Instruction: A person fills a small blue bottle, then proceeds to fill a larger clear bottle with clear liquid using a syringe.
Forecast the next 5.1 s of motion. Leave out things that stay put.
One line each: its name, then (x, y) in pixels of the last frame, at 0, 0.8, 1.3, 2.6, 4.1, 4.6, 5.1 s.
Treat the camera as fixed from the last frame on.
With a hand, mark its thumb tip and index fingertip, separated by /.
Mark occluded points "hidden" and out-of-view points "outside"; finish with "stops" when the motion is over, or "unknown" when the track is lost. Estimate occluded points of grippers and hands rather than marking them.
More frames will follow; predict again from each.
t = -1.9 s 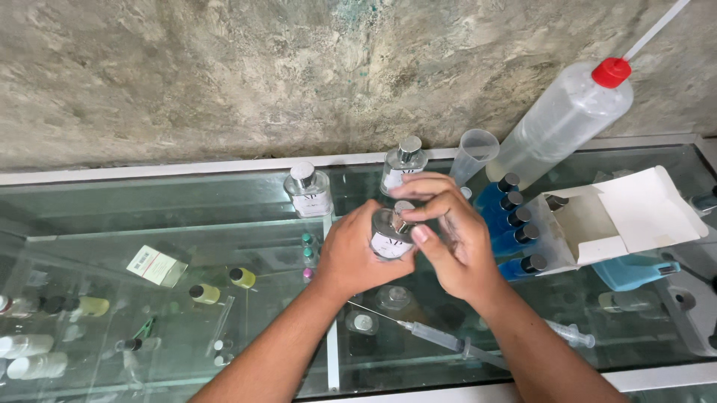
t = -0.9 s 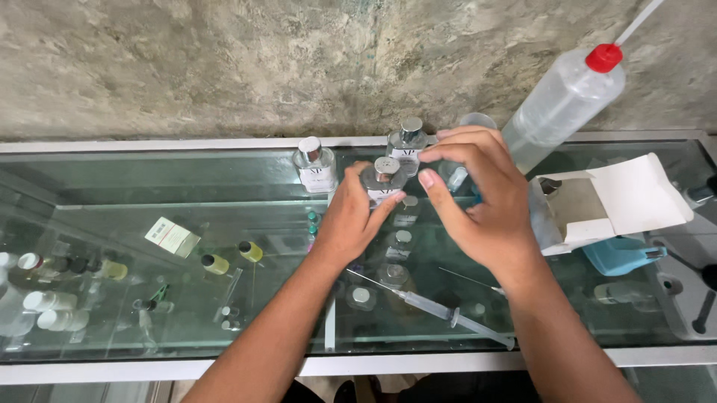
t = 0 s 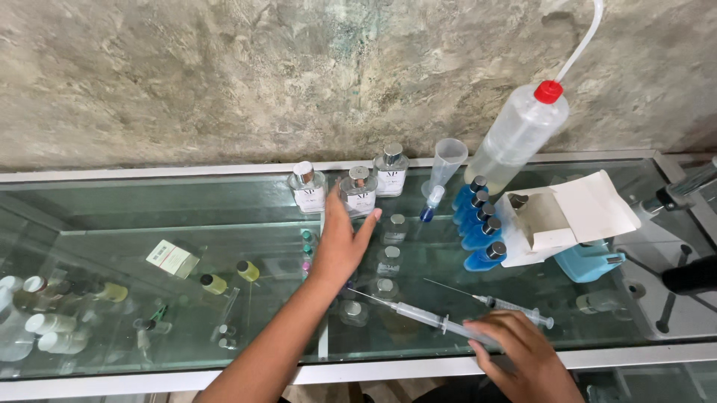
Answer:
clear syringe with needle: (428, 319) (579, 300) (648, 274) (412, 186) (439, 195) (525, 292) (474, 316)
clear plastic measuring cylinder: (445, 166) (455, 156) (402, 219) (391, 260) (389, 254) stops
left hand: (376, 211)/(341, 181) (465, 177)/(453, 149) (411, 230)/(423, 186) (405, 258)/(402, 245) (405, 260)/(397, 229) (400, 284)/(389, 229) (367, 215)/(361, 161)
right hand: (473, 349)/(464, 325) (662, 299)/(642, 285) outside (467, 148)/(450, 197) (506, 185)/(477, 180) (587, 296)/(572, 293) (498, 322)/(475, 312)

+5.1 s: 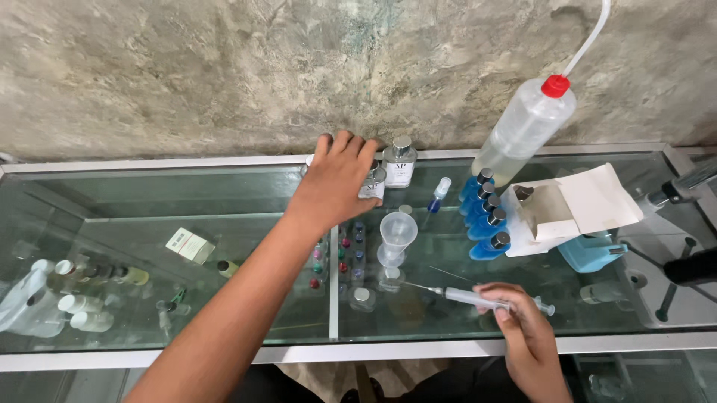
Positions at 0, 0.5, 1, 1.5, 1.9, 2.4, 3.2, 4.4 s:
clear labelled perfume bottle: (399, 167) (399, 167) (401, 166) (371, 131) (319, 236) (360, 285) (365, 290) (359, 289)
silver spray cap with dip tube: (401, 146) (401, 146) (386, 130) (360, 103) (313, 221) (354, 271) hidden (286, 240)
clear syringe with needle: (476, 299) (452, 301) (441, 296) stops
clear plastic measuring cylinder: (395, 238) (395, 238) (395, 238) (396, 231) (392, 207) stops
left hand: (377, 204)/(371, 152) (357, 185)/(357, 157) (396, 173)/(405, 143) (371, 149)/(360, 98) (321, 252)/(319, 214) (348, 284)/(370, 248) (377, 280)/(390, 270) (298, 243)/(276, 225)
right hand: (500, 306)/(478, 297) (459, 324)/(454, 315) (459, 318)/(462, 303) (382, 251)/(400, 217) (407, 237)/(446, 191) (358, 303)/(363, 282) (372, 312)/(383, 301) (359, 323)/(374, 264)

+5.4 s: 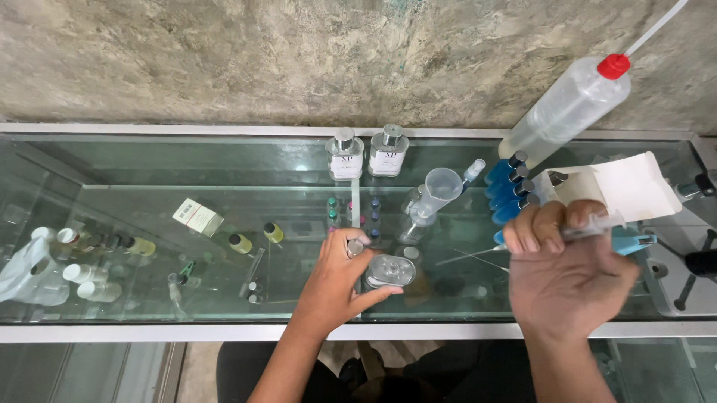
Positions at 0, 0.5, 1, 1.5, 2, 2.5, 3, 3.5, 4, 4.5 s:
clear syringe with needle: (555, 234) (479, 209) (412, 216) (411, 210) (417, 206) (416, 204) (549, 117) (515, 135) (514, 137) (565, 139)
left hand: (398, 292)/(380, 262) (398, 295)/(376, 264) (397, 297)/(376, 265) (398, 298)/(375, 267) (398, 296)/(376, 267) (398, 297)/(375, 267) (395, 289)/(382, 258) (397, 286)/(382, 261) (401, 295)/(382, 259) (389, 288)/(383, 241)
right hand: (596, 242)/(577, 234) (545, 188)/(493, 203) (422, 199)/(404, 200) (428, 184)/(403, 191) (450, 174)/(437, 193) (457, 164)/(440, 190) (696, 90)/(577, 89) (595, 96)/(525, 110) (550, 109)/(520, 112) (617, 117)/(569, 117)

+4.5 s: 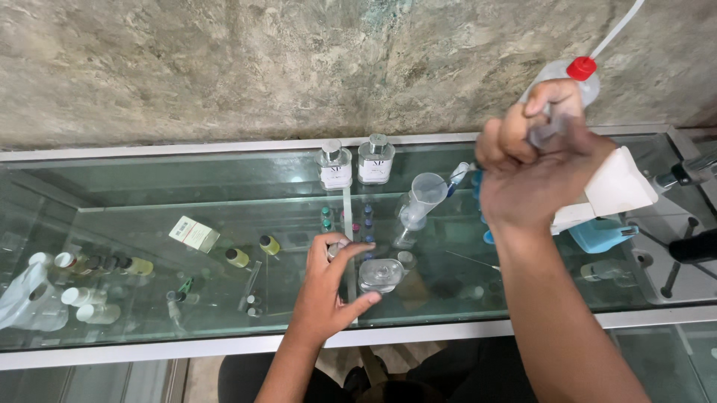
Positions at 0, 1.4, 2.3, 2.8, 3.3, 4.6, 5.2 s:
silver spray cap with dip tube: (336, 251) (356, 255) (317, 256) (339, 260) (338, 262) (333, 265) (333, 266)
clear syringe with needle: (518, 146) (465, 282) (533, 260) (464, 223) (386, 248) (379, 233) (515, 132)
left hand: (380, 294)/(372, 248) (369, 265)/(360, 232) (365, 286)/(356, 248) (384, 295)/(368, 265) (382, 296)/(365, 266) stops
right hand: (575, 119)/(533, 122) (473, 292)/(473, 283) (561, 260)/(549, 237) (500, 204)/(479, 204) (396, 223)/(378, 232) (409, 194)/(395, 218) (598, 113)/(558, 70)

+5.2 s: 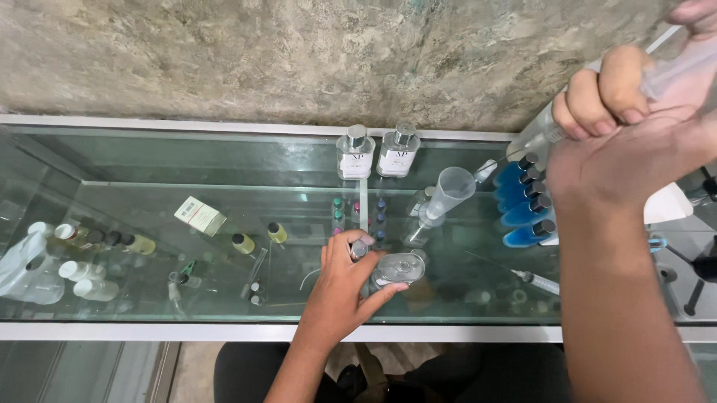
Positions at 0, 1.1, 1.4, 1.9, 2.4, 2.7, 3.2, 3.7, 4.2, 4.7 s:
clear labelled perfume bottle: (399, 270) (399, 271) (399, 271) (399, 271) (399, 271) (403, 290) (412, 275) (423, 273) (432, 269) (438, 272)
silver spray cap with dip tube: (357, 250) (292, 242) (266, 239) (359, 237) (397, 272) (412, 293) (407, 270) (409, 259) (414, 246) (431, 251)
clear syringe with needle: (605, 101) (655, 163) (502, 266) (471, 280) (485, 284) stops
left hand: (403, 286)/(387, 258) (398, 304)/(350, 216) (272, 253)/(243, 200) (365, 251)/(367, 209) (406, 284)/(421, 243) (414, 302)/(438, 261) (413, 291)/(424, 252) (423, 272)/(407, 258) (431, 263)/(405, 239) (425, 253)/(432, 244)
right hand: outside/(667, 31) outside/(709, 164) (528, 286)/(524, 275) (490, 311)/(479, 297) (411, 305)/(420, 256) (403, 296)/(398, 262) (403, 291)/(397, 262) (411, 291)/(405, 276) (420, 286)/(412, 263) (422, 286)/(415, 261)

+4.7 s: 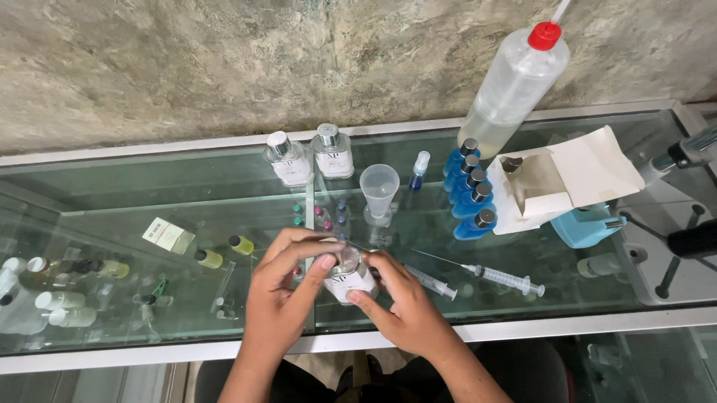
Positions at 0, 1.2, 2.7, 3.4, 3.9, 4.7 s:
clear labelled perfume bottle: (333, 153) hidden (335, 155) (274, 199) (337, 279) (338, 279)
clear labelled perfume bottle: (348, 278) (356, 172) (386, 147) stops
silver spray cap with dip tube: (339, 256) (335, 127) (388, 124) stops
clear syringe with needle: (429, 281) (429, 281) (421, 282) (457, 276) (449, 275) (449, 275)
left hand: (329, 260)/(341, 249) (348, 183)/(367, 89) (330, 165)/(328, 142) (292, 212)/(273, 177) (344, 295)/(356, 246) (356, 272)/(332, 270)
right hand: (352, 291)/(349, 265) (403, 307)/(413, 263) (411, 294)/(407, 271) (441, 287)/(428, 278) (353, 289)/(357, 246) (358, 286)/(351, 254)

